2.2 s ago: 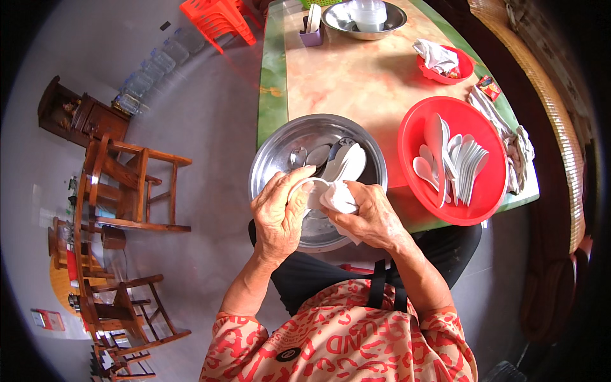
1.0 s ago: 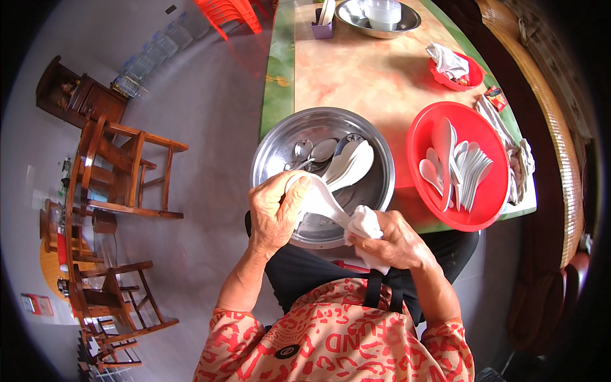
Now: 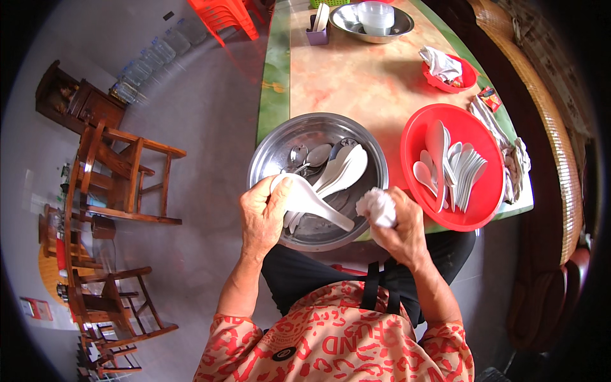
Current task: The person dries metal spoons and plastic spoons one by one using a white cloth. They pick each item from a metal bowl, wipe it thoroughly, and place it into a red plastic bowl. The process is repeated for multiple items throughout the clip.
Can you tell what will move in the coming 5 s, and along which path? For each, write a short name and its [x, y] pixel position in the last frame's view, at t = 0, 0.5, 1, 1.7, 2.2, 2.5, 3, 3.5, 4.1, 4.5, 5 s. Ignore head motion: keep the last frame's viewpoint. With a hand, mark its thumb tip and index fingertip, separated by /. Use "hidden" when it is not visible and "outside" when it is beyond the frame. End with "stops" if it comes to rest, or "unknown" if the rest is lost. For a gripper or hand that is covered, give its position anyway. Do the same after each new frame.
white wiping cloth: [377, 207] [371, 237] [387, 232] [412, 259] [419, 258] [419, 256] [412, 261] [383, 267] [373, 267] [377, 272] [380, 271]
white plastic soup spoon: [307, 200] [316, 196] [361, 188] [447, 172] [474, 182] [475, 182] [478, 185] stops
left hand: [292, 178]/[293, 183] [302, 174]/[303, 175] [361, 205]/[351, 184] [439, 185]/[419, 196] [465, 192]/[451, 196] [468, 191]/[454, 194] [440, 191]/[425, 195] [295, 174]/[291, 172] [298, 176]/[293, 174] [295, 174]/[289, 175] [292, 166]/[286, 171]
right hand: [367, 220]/[366, 202] [361, 244]/[354, 243] [372, 230]/[364, 238] [403, 260]/[396, 261] [411, 257]/[405, 264] [413, 254]/[406, 262] [404, 261]/[396, 263] [375, 272]/[369, 271] [364, 269]/[361, 273] [368, 274]/[364, 276] [373, 272]/[365, 274]

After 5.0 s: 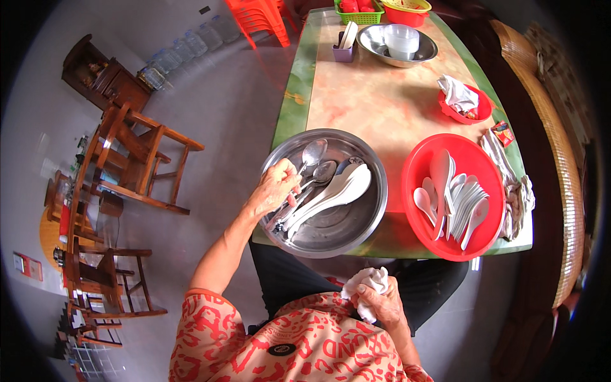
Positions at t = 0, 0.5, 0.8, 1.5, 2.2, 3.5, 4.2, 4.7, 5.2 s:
white wiping cloth: [367, 286] [375, 261] [332, 204] [324, 204] [364, 175] [357, 197] [352, 195] [349, 194] [356, 184]
long metal spoon: [305, 166] [301, 179] [308, 190] [328, 184] [328, 197] [328, 193] [338, 208] [336, 209] [334, 203]
left hand: [301, 176]/[294, 179] [302, 196]/[310, 187] [308, 214]/[318, 203] [319, 221]/[330, 217] [321, 222]/[333, 210] [323, 214]/[322, 201] [323, 224]/[336, 214] [324, 226]/[334, 213] [331, 218]/[341, 219]
right hand: [359, 286]/[353, 287] [374, 260]/[373, 244] [335, 222]/[334, 197] [328, 220]/[325, 197] [363, 191]/[370, 168] [370, 174]/[354, 175] [356, 174]/[348, 166] [348, 177]/[344, 171] [374, 172]/[370, 163]

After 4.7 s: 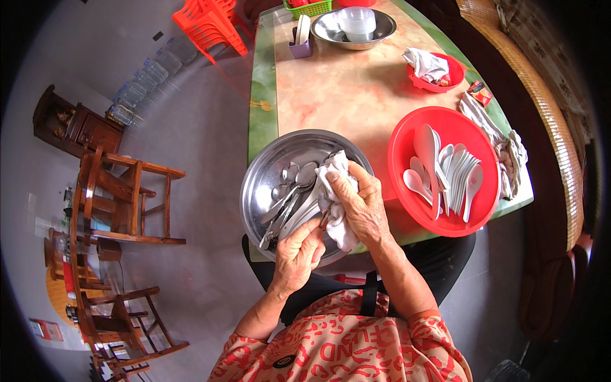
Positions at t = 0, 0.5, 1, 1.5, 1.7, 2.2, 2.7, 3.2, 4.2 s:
white wiping cloth: [335, 196] [340, 184] [355, 210] [344, 195] [332, 201] [335, 194] [330, 212] [325, 231] [324, 241]
long metal spoon: [324, 219] [321, 212] [317, 206] [327, 223] [327, 217] [327, 202] [327, 187] [313, 207] [299, 206]
left hand: [317, 233]/[324, 218] [322, 225]/[333, 222] [313, 223]/[325, 221] [325, 234]/[332, 225] [321, 228]/[328, 221] [319, 223]/[326, 219] [309, 225]/[316, 222] [297, 177]/[300, 185] [270, 168]/[276, 184]
right hand: [329, 179]/[324, 172] [356, 168]/[349, 159] [347, 220]/[349, 192] [343, 192]/[343, 170] [328, 218]/[322, 195] [333, 195]/[345, 165] [324, 206]/[318, 203] [314, 224]/[311, 226] [315, 247]/[312, 246]

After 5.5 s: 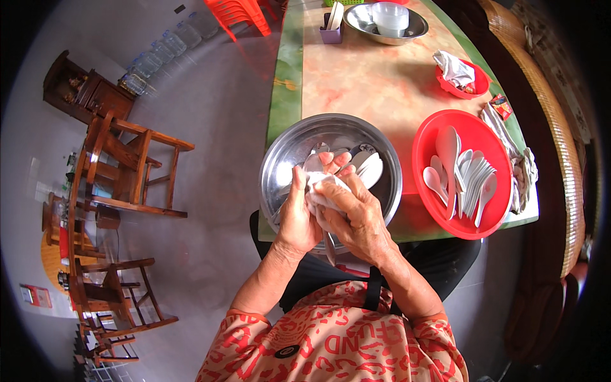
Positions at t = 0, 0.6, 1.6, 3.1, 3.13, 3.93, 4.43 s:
white wiping cloth: [325, 192] [332, 171] [344, 184] [367, 250] [373, 248] [364, 255] [362, 232]
long metal spoon: [324, 224] [330, 222] [339, 228] [311, 170] [310, 170] [325, 179] [333, 197]
left hand: [292, 166]/[332, 154] [304, 170]/[341, 158] [311, 171]/[352, 163] [323, 186]/[333, 192] [323, 187]/[333, 192] [336, 206]/[338, 220] [339, 229]/[341, 240]
right hand: [329, 209]/[321, 185] [335, 191]/[331, 167] [337, 201]/[344, 174] [360, 261]/[357, 237] [365, 258]/[363, 235] [354, 256]/[353, 249] [353, 232]/[351, 226]

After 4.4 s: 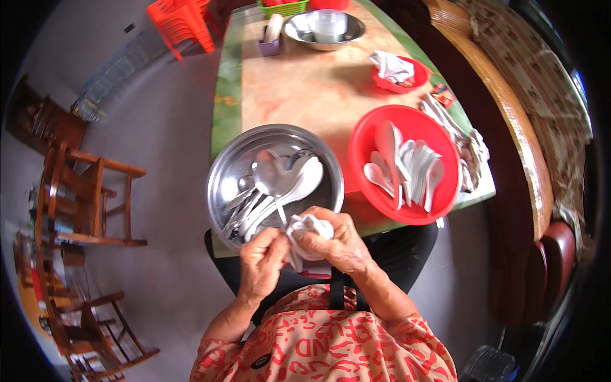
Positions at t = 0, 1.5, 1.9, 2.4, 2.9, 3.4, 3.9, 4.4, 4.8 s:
white wiping cloth: [308, 234] [358, 261] [359, 258] [354, 260] [355, 263] [340, 273] [339, 258] [338, 241] [313, 208]
long metal spoon: [278, 204] [400, 171] [400, 171] [400, 171] hidden hidden hidden hidden hidden
long metal spoon: hidden hidden hidden hidden hidden [266, 180] [255, 177] [252, 175] [288, 195]
large white rice paddle: hidden [394, 155] [377, 156] [379, 147] [386, 148] stops
left hand: [286, 235]/[291, 245] [395, 161]/[391, 152] [373, 157]/[367, 144] [370, 150]/[364, 130] [323, 150]/[321, 145] [249, 190]/[247, 187] [248, 183]/[241, 185] [247, 193]/[261, 193] [277, 222]/[285, 206]
right hand: [299, 235]/[297, 230] [355, 267]/[344, 255] [356, 261]/[346, 254] [350, 265]/[343, 256] [349, 268]/[344, 258] [333, 279]/[329, 269] unknown

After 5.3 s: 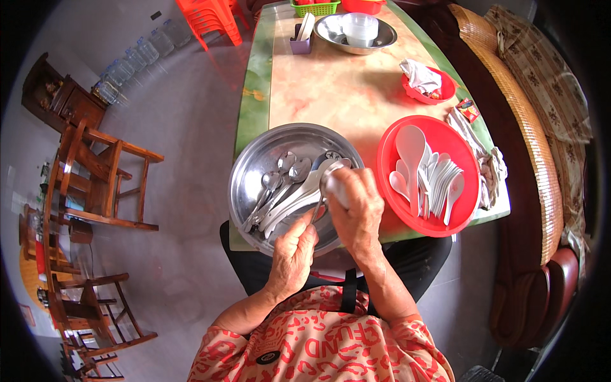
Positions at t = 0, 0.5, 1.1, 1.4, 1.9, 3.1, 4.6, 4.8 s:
white wiping cloth: [335, 187] [338, 167] [321, 199] [327, 184] [323, 190] [322, 206] [324, 269] [354, 242]
long metal spoon: [320, 201] [314, 196] [312, 180] [312, 188] [314, 182] [315, 202] [294, 202] [284, 206]
left hand: [310, 226]/[317, 208] [305, 222]/[315, 208] [303, 215]/[311, 219] [303, 217]/[313, 220] [302, 218]/[312, 220] [283, 185]/[287, 179] [280, 153]/[276, 174] [277, 158]/[270, 182]
right hand: [333, 192]/[335, 176] [334, 173]/[341, 158] [316, 189]/[313, 183] [320, 174]/[320, 166] [311, 181]/[314, 172] [311, 193]/[304, 204] [314, 271]/[309, 273] [344, 240]/[339, 227]

